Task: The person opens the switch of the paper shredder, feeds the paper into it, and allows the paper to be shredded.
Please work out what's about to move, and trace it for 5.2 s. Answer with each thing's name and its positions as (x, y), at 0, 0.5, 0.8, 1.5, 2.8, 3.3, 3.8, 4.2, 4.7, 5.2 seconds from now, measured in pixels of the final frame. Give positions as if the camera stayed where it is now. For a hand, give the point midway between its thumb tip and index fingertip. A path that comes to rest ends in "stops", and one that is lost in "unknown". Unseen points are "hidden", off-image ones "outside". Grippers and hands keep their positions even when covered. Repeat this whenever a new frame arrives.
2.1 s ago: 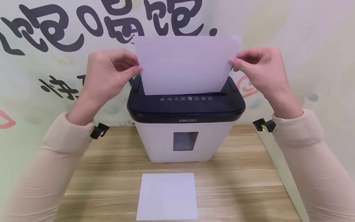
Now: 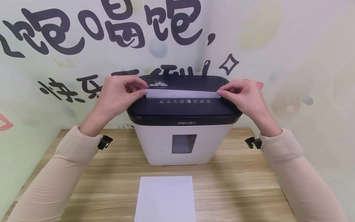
white paper sheet: (165, 199) (165, 199) (165, 199) (165, 199) (165, 199) (165, 199) (165, 199) (167, 195) (170, 182) (181, 167)
left hand: (147, 90) (140, 87) (116, 90) (106, 125) (133, 185) (142, 191) (143, 192) (147, 189) (146, 183) (148, 168)
right hand: (217, 92) (225, 90) (246, 91) (248, 125) (212, 179) (198, 188) (191, 190) (189, 186) (192, 180) (211, 160)

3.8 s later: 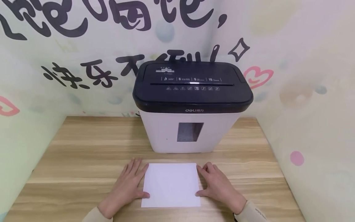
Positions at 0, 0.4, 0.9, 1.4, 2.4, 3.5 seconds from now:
white paper sheet: (171, 184) (173, 184) (177, 171) (190, 156) (196, 79) (195, 37)
left hand: (148, 180) (152, 177) (152, 172) (154, 157) (143, 81) (148, 43)
right hand: (196, 179) (194, 175) (197, 170) (218, 150) (244, 77) (238, 37)

